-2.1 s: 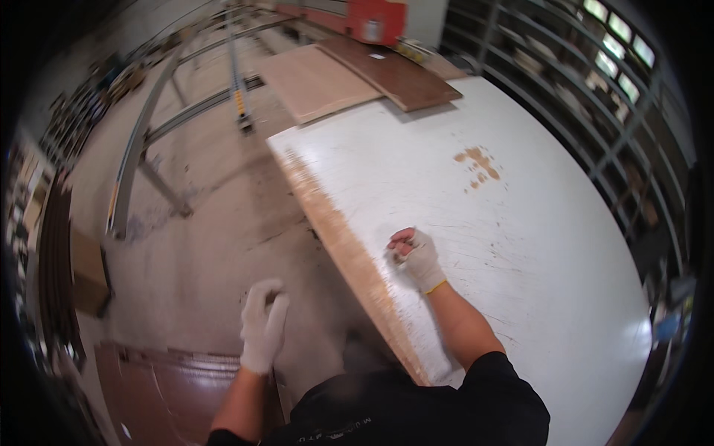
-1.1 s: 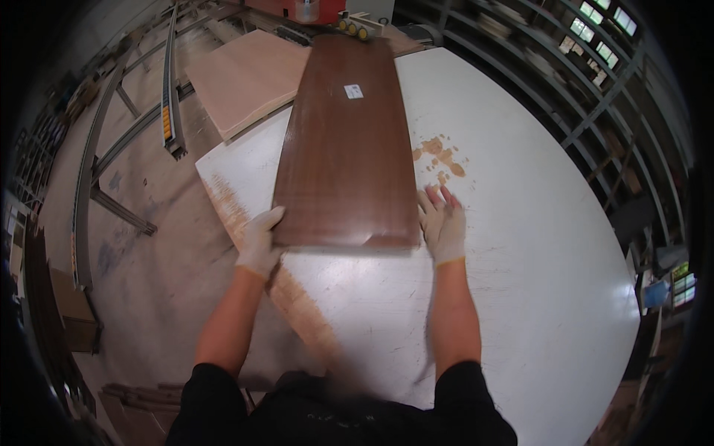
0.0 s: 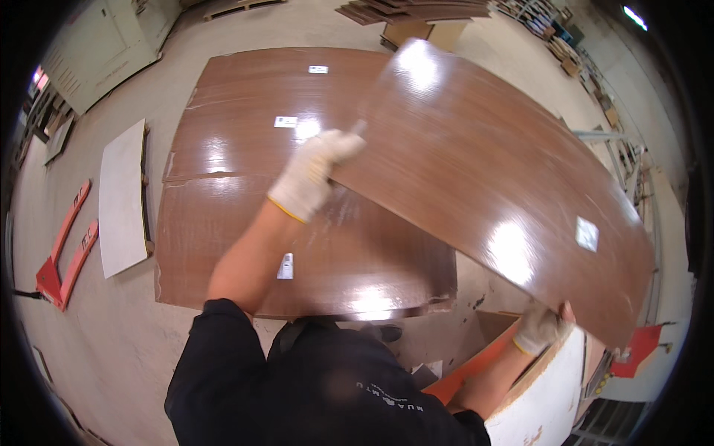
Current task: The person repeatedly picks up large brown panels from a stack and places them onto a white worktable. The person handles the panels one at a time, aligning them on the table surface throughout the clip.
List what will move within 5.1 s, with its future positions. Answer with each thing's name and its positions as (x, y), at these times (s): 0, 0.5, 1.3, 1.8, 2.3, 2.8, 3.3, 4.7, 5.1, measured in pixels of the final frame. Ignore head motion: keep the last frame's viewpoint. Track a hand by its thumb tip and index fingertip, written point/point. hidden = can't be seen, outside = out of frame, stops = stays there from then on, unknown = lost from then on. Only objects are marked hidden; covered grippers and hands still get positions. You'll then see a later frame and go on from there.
glossy brown panel: (496, 178) (300, 80) (295, 77) (311, 68) stops
glossy brown panel: hidden hidden hidden hidden (601, 359) (601, 359) (582, 388) (568, 321) (457, 226)
left hand: (349, 130)/(363, 134) (260, 192)/(242, 176) (259, 197)/(240, 177) (258, 196)/(238, 176) (242, 185)/(228, 169) (501, 304)/(508, 290) (554, 403)/(547, 404) (543, 338)/(546, 329) (302, 235)/(308, 237)
right hand: (565, 308)/(574, 277) (351, 100)/(351, 88) (311, 85)/(312, 80) (325, 133)/(314, 141) (502, 331)/(504, 323) (515, 417)/(514, 412) (503, 431)/(507, 424) (551, 384)/(556, 367) (543, 339)/(554, 315)

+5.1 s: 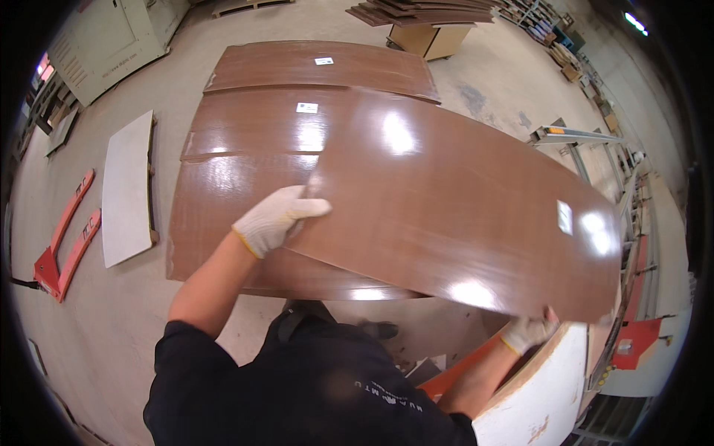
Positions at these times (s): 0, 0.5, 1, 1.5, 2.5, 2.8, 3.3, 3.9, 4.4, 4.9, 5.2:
glossy brown panel: (463, 206) (314, 144) (318, 154) (342, 117) stops
glossy brown panel: hidden hidden hidden hidden (600, 387) (600, 387) (600, 387) (580, 399) (552, 376) (541, 340) (500, 287)
left hand: (329, 202)/(332, 207) (172, 152)/(170, 173) (180, 139)/(175, 158) (191, 123)/(176, 121) (539, 352)/(553, 318) (497, 439)/(526, 422) (541, 387)/(543, 382) (535, 423)/(531, 421) (553, 332)/(547, 333) (546, 302)/(529, 297) (375, 216)/(367, 226)
right hand: (548, 311)/(556, 289) (371, 195)/(376, 183) (363, 173)/(366, 168) (396, 149)/(381, 157) (621, 337)/(631, 327) (589, 384)/(602, 373) (512, 423)/(514, 421) (486, 445)/(488, 443) (543, 412)/(547, 400) (557, 401)/(561, 388) (551, 391)/(559, 373)

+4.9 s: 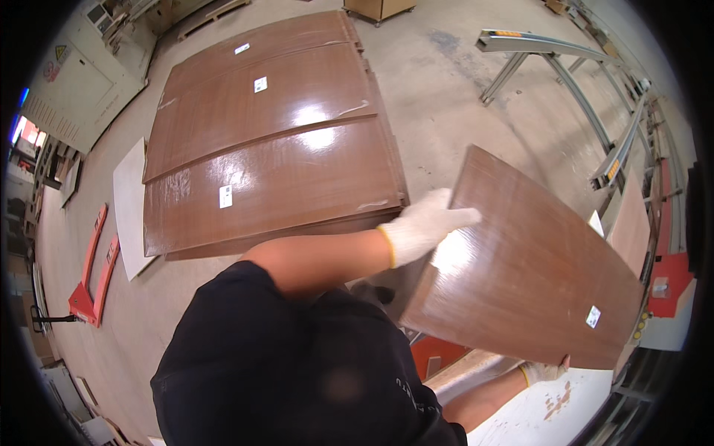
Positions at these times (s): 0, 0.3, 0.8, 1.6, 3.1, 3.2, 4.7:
glossy brown panel: (530, 273) (420, 205) (225, 215) (342, 182) stops
small brown panel: hidden hidden hidden hidden (649, 311) (649, 311) (595, 372)
left hand: (477, 210)/(465, 211) (241, 159)/(256, 172) (132, 213)/(136, 228) (137, 188)/(128, 190) (583, 303)/(592, 288) (590, 306)/(599, 290) (561, 319)/(564, 311)
right hand: (568, 354)/(571, 337) (531, 342)/(543, 316) (361, 252)/(366, 239) (346, 262)/(342, 263) (530, 380)/(533, 375) (532, 380)/(534, 376) (547, 408)/(547, 405)

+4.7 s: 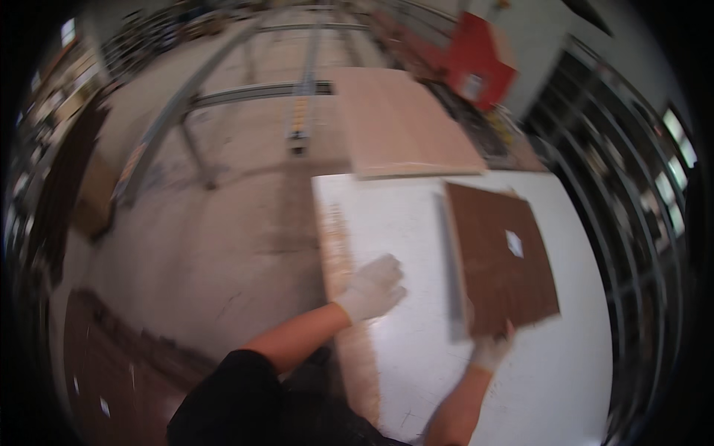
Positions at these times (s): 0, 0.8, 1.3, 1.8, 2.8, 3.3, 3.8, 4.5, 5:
small brown panel: (502, 259) (542, 410) (536, 437) stops
long narrow brown panel: hidden (409, 88) (409, 88) (409, 88) (530, 219) (557, 323) (389, 440) outside (115, 441)
left hand: (402, 290)/(398, 277) (392, 290)/(386, 283) (385, 292)/(377, 286) (461, 219)/(456, 228) (529, 293)/(527, 291) (521, 360)/(521, 353) (299, 430)/(314, 424) outside unknown
right hand: (508, 320)/(510, 307) (551, 408)/(541, 403) (467, 385)/(473, 373) (460, 383)/(467, 371) (468, 385)/(474, 375) (500, 427)/(502, 422) (481, 347)/(458, 334) (345, 353)/(340, 321) outside/(135, 437)

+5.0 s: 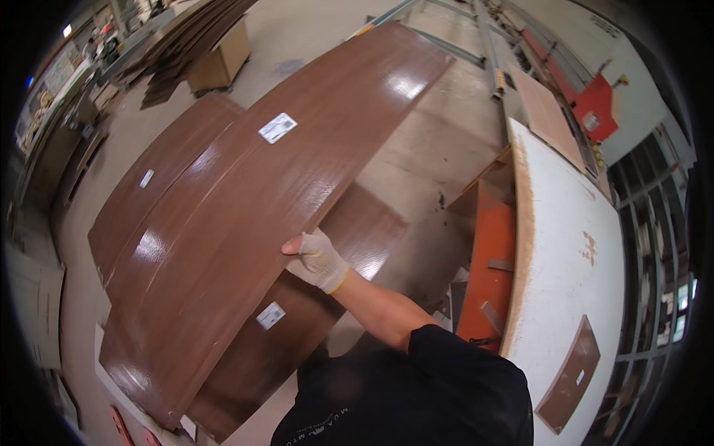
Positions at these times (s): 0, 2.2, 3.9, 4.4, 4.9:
long narrow brown panel: (245, 206) (179, 161) (159, 159) stops
glossy brown panel: hidden hidden (586, 182) (581, 224) (556, 233)
left hand: (140, 412)/(140, 401) (102, 295)/(96, 288) (508, 233)/(496, 229) (568, 230)/(557, 227) (536, 209)/(529, 213)
right hand: (290, 250)/(275, 218) (211, 253)/(216, 257) (581, 207)/(580, 204) (562, 236)/(553, 227) (576, 266)/(568, 254)

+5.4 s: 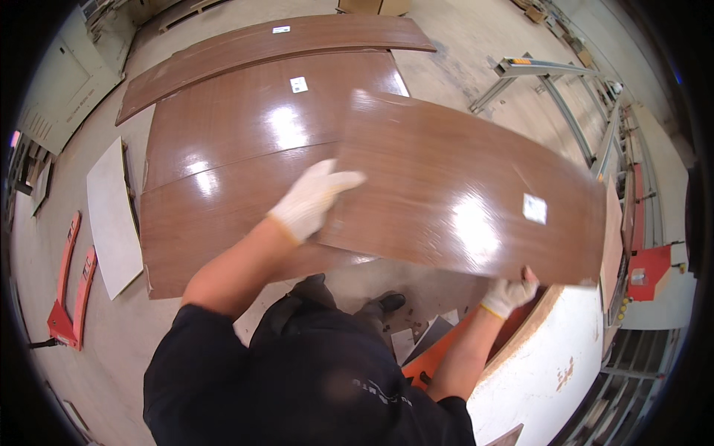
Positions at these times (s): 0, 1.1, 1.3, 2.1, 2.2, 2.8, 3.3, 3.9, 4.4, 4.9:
glossy brown panel: (469, 190) (282, 115) (285, 115) (294, 95) stops
glossy brown panel: hidden hidden hidden (614, 295) (614, 295) (601, 319) (596, 319) (548, 258) (398, 194) (302, 191)
left hand: (360, 175)/(360, 178) (174, 133)/(168, 151) (170, 132)/(159, 141) (261, 170)/(249, 153) (305, 170)/(297, 147) (574, 324)/(567, 322) (574, 300)/(570, 302) (525, 158)/(529, 164) (217, 192)/(229, 204) (133, 248)/(137, 253)
right hand: (524, 271)/(530, 248) (312, 130)/(306, 129) (315, 134)/(307, 141) (511, 313)/(514, 305) (526, 344)/(528, 339) (574, 352)/(572, 348) (553, 365)/(558, 356) (569, 318)/(570, 309) (510, 259)/(508, 245) (390, 264)/(386, 253)

